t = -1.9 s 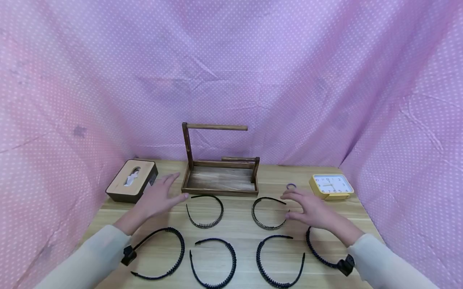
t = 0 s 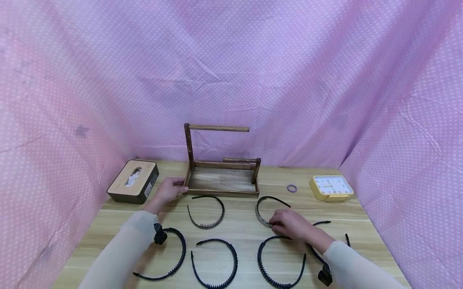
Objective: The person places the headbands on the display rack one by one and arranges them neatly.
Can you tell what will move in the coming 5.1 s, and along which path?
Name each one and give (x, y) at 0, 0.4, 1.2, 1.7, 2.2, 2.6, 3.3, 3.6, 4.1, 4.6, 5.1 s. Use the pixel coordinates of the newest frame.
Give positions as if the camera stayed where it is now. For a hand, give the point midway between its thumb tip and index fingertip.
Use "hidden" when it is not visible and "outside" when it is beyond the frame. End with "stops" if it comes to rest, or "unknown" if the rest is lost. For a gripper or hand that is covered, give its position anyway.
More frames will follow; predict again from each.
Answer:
dark toothed headband with light teeth: (271, 211) (271, 205) (269, 155) (256, 134) (226, 134) (208, 136) (199, 138) stops
right hand: (270, 229) (275, 218) (277, 167) (257, 142) (226, 140) (206, 141) (195, 143) (194, 143) (202, 144) (253, 165) (302, 204)

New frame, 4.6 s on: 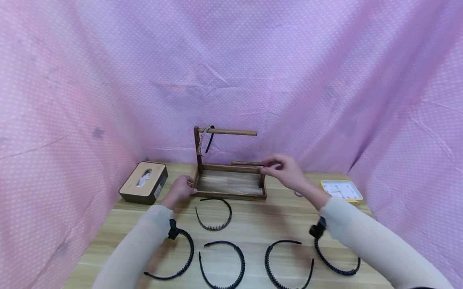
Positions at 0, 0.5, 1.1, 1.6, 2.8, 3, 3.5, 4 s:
black toothed headband: (336, 253) (336, 253) (336, 253) (336, 253) (330, 232) (329, 228) (330, 214) (317, 174)
right hand: (261, 167) (310, 208) (348, 258) (352, 275) (335, 257) (333, 249) (340, 226) (326, 183)

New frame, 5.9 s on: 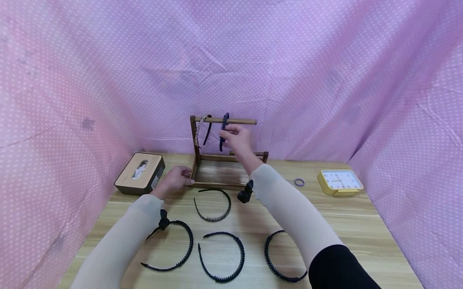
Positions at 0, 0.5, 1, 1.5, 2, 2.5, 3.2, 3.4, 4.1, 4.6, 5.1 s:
black toothed headband: (224, 131) (216, 132) stops
right hand: (219, 130) (210, 131) (208, 131) (221, 128) (259, 151) (287, 207) (292, 263) (290, 271) (283, 282) (280, 283) (281, 277)

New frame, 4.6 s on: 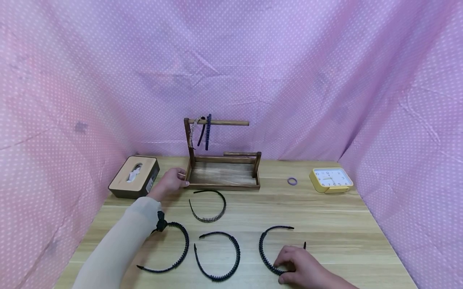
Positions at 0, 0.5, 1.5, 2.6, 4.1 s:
black toothed headband: (281, 251) (281, 247) (284, 185) (259, 128) (217, 133)
right hand: (275, 278) (275, 272) (292, 193) (259, 128) (214, 133)

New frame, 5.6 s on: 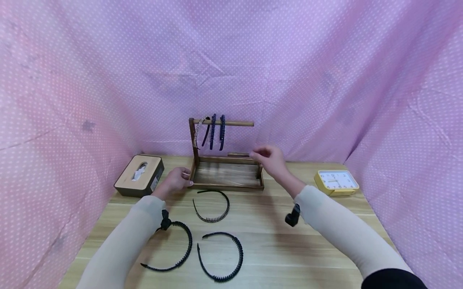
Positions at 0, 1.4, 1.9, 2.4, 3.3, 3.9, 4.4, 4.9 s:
black toothed headband: (169, 246) (169, 246) (169, 246) (169, 246) (169, 243) (172, 238) (169, 232) (173, 210)
left hand: (188, 180) (188, 179) (181, 184) (180, 231) (182, 264) (182, 261) (176, 253) (171, 228)
right hand: (250, 153) (261, 183) stops

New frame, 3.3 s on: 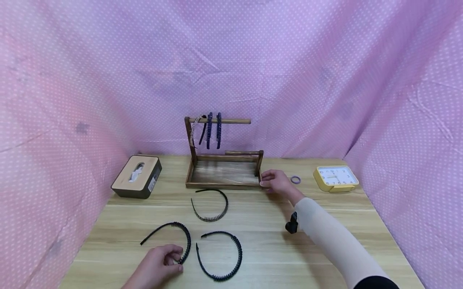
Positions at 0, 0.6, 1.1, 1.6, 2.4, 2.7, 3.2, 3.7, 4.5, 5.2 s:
black toothed headband: (167, 243) (170, 239) (167, 233) (171, 210) (207, 178) (214, 166) (226, 160) (243, 161) (255, 161) (256, 160)
left hand: (180, 264) (180, 262) (174, 253) (168, 229) (200, 193) (208, 182) (223, 172) (242, 168) (254, 170) (254, 171)

